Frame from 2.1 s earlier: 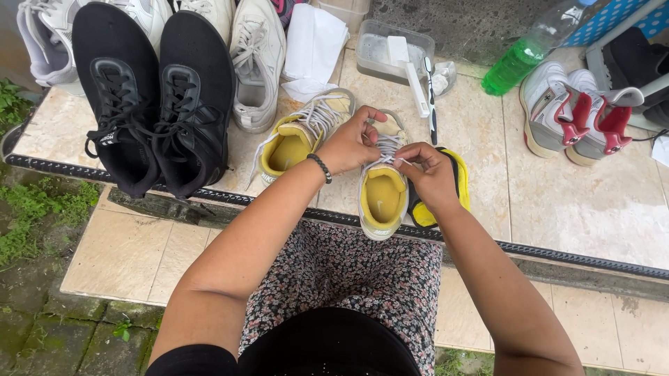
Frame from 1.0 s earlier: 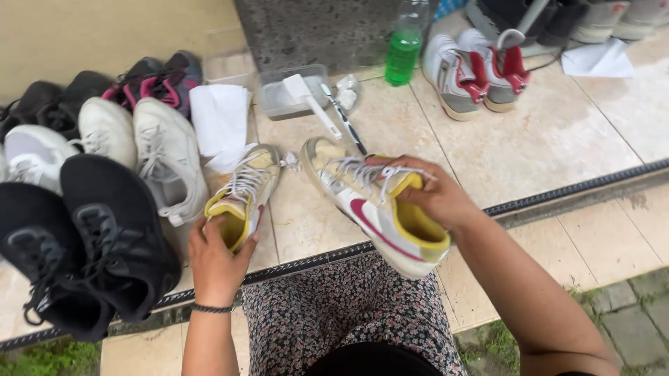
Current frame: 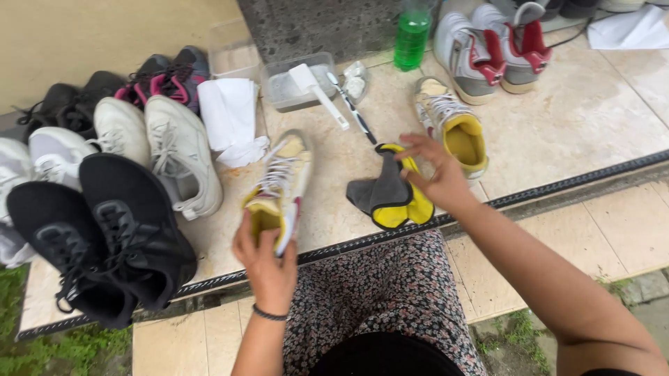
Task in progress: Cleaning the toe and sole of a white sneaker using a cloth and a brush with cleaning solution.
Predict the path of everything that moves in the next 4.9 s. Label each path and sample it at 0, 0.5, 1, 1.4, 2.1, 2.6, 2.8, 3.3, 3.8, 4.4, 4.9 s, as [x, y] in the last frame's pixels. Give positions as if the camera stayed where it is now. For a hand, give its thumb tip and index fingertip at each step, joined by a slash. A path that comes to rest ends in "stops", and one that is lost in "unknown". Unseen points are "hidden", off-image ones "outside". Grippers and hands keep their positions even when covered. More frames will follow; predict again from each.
white sneaker with yellow lining: [278, 191] [324, 194] [325, 196] [323, 193] [323, 192] stops
yellow and grey cloth: [391, 194] [380, 188] [360, 192] [360, 182] [325, 197] stops
white scrub brush: [318, 95] [318, 95] [318, 95] [318, 95] [312, 87] [308, 80] [306, 72] [306, 76] [303, 49] [303, 66] [306, 63]
left hand: [291, 239]/[280, 235] [342, 241]/[329, 230] [343, 243]/[332, 237] [343, 240]/[331, 235] [346, 240]/[331, 238] [347, 236]/[331, 237] [347, 237]/[330, 236] [347, 236]/[329, 236] [347, 236]/[329, 237] [345, 238]/[330, 237] [351, 233]/[329, 226]
right hand: [401, 172]/[398, 158] [388, 184]/[389, 171] [370, 175]/[361, 163] [389, 168]/[379, 160] [328, 111]/[324, 92] [330, 95]/[322, 80] [329, 90]/[322, 75] [328, 95]/[329, 94] [324, 79]/[321, 57] [324, 94]/[318, 73] [329, 91]/[325, 70]

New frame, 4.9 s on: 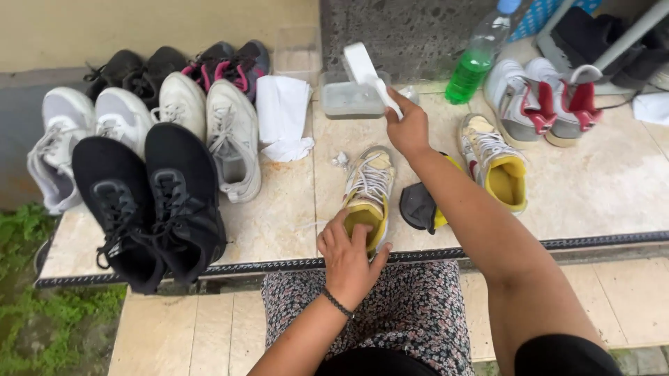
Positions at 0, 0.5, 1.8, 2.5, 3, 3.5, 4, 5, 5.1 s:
white sneaker with yellow lining: [368, 196] [368, 198] [317, 211] [317, 216] [315, 204] [309, 211] [322, 211] [310, 218] [310, 216]
white scrub brush: [372, 79] [375, 71] [400, 193] [392, 205] [412, 198] [390, 210] [359, 222] [405, 205] [394, 206]
left hand: [388, 246]/[367, 235] [368, 220]/[367, 212] [348, 227]/[347, 258] [354, 237]/[342, 262] [346, 223]/[339, 243] [344, 225]/[346, 244] [347, 245]/[351, 244] [327, 237]/[317, 242] [327, 235]/[321, 236]
right hand: [390, 110]/[390, 90] [390, 105]/[390, 83] [427, 229]/[426, 212] [421, 233]/[420, 217] [440, 225]/[440, 207] [419, 242]/[418, 224] [396, 250]/[393, 230] [425, 233]/[426, 217] [418, 240]/[417, 222]

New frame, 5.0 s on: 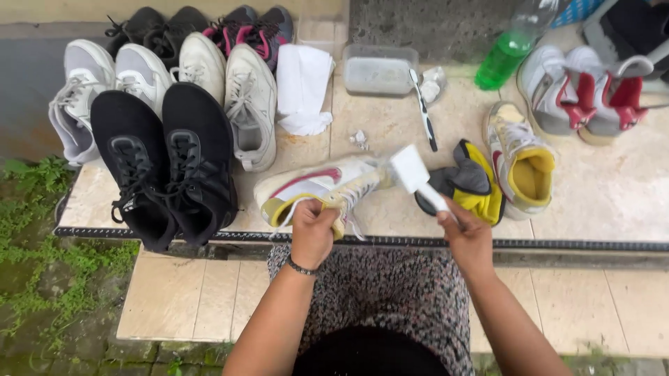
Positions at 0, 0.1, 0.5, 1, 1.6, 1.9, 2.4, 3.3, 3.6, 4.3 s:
white sneaker with yellow lining: [322, 191] [322, 189] [336, 189] [346, 189] [322, 179] [312, 181] [312, 188] [336, 183] stops
white scrub brush: [421, 184] [410, 184] [432, 180] [426, 189] [434, 177] [429, 179] [404, 184] [415, 187] [423, 184] [435, 174]
left hand: [338, 212]/[327, 216] [337, 210]/[332, 210] [348, 198]/[340, 186] [346, 203]/[334, 190] [323, 207]/[305, 192] [319, 211]/[299, 196] [323, 215]/[325, 207] [335, 200]/[322, 186] [337, 198]/[311, 179] [327, 203]/[301, 182]
right hand: [439, 214]/[441, 198] [431, 220]/[431, 203] [451, 208]/[443, 202] [437, 218]/[435, 191] [447, 207]/[445, 180] [445, 207]/[441, 180] [427, 218]/[418, 188] [430, 219]/[429, 193] [439, 210]/[440, 182] [446, 208]/[448, 180]

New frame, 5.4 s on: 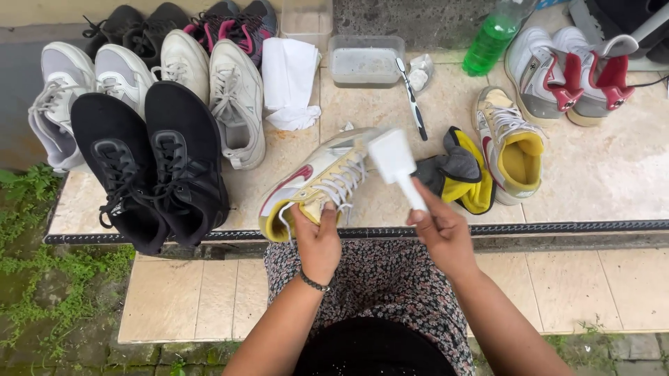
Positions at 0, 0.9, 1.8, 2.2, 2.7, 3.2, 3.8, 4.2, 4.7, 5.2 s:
white sneaker with yellow lining: [322, 183] [361, 159] [338, 151] [373, 157] [357, 169] [354, 172] [331, 160] [345, 163] [351, 169] [359, 176]
white scrub brush: [401, 175] [443, 164] [397, 202] [442, 146] [409, 160] [407, 160] [384, 209] [397, 167] [410, 152] [408, 154]
left hand: [328, 205]/[311, 184] [343, 193]/[341, 169] [335, 183]/[344, 172] [362, 190]/[376, 181] [359, 201]/[379, 201] [359, 198]/[379, 205] [328, 186]/[347, 189] [340, 197]/[359, 200] [334, 184]/[354, 180] [336, 186]/[362, 180]
right hand: [414, 212]/[412, 182] [458, 192]/[448, 177] [425, 226]/[411, 204] [453, 177]/[458, 148] [421, 192]/[417, 162] [417, 188]/[411, 161] [394, 233]/[385, 209] [404, 193]/[398, 165] [417, 182]/[414, 152] [420, 183]/[417, 154]

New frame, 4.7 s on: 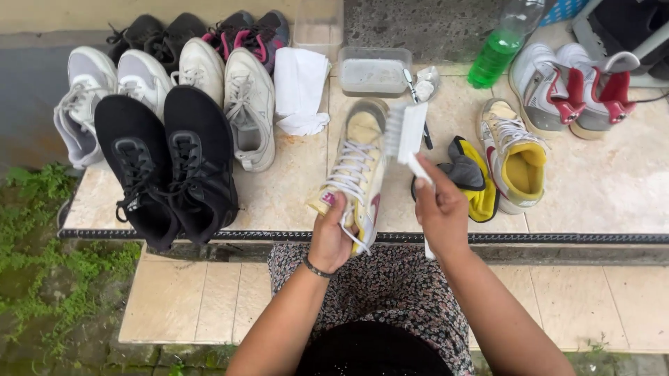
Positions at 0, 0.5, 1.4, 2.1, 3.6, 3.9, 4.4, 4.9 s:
white sneaker with yellow lining: [355, 172] [363, 180] [347, 169] [353, 161] [330, 148] [358, 162] stops
white scrub brush: [413, 157] [411, 159] [393, 194] [401, 169] [376, 223] [408, 165] [400, 178] [392, 205]
left hand: [339, 187]/[359, 184] [341, 190]/[366, 184] [328, 185]/[353, 177] [333, 173]/[359, 165] [317, 172]/[329, 169] [353, 182]/[363, 186] [341, 178]/[355, 172] [338, 173]/[357, 171]
right hand: [420, 186]/[417, 157] [422, 187]/[420, 159] [404, 218]/[395, 193] [410, 217]/[401, 193] [392, 247]/[381, 226] [415, 189]/[408, 164] [411, 202]/[403, 179] [407, 232]/[398, 211]

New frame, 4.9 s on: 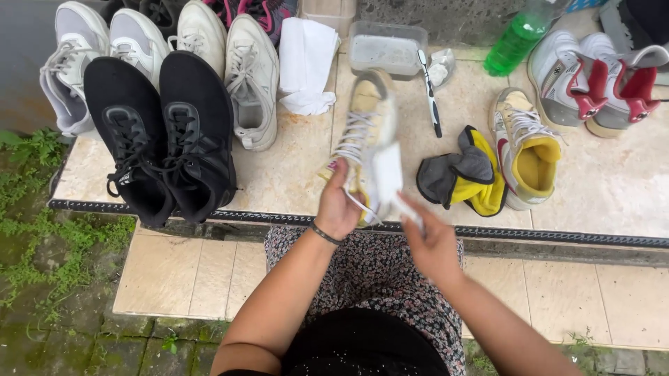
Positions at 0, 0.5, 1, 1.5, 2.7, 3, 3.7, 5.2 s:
white sneaker with yellow lining: [362, 143] [357, 143] [356, 146] [360, 155] [370, 177] [377, 158] [362, 182] [341, 192]
white scrub brush: [395, 195] [395, 217] [404, 215] [405, 203] [443, 153] [403, 199] [437, 162] [422, 158]
left hand: [341, 158]/[360, 157] [348, 154]/[363, 165] [376, 212]/[362, 190] [368, 222]/[370, 190] [366, 202]/[366, 166] [353, 154]/[364, 148] [335, 166]/[341, 153] [300, 186]/[299, 170]
right hand: [409, 224]/[401, 202] [407, 243]/[400, 221] [415, 238]/[407, 217] [419, 227]/[408, 206] [478, 166]/[459, 159] [410, 195]/[414, 182] [434, 162]/[439, 153] [418, 159]/[421, 155]

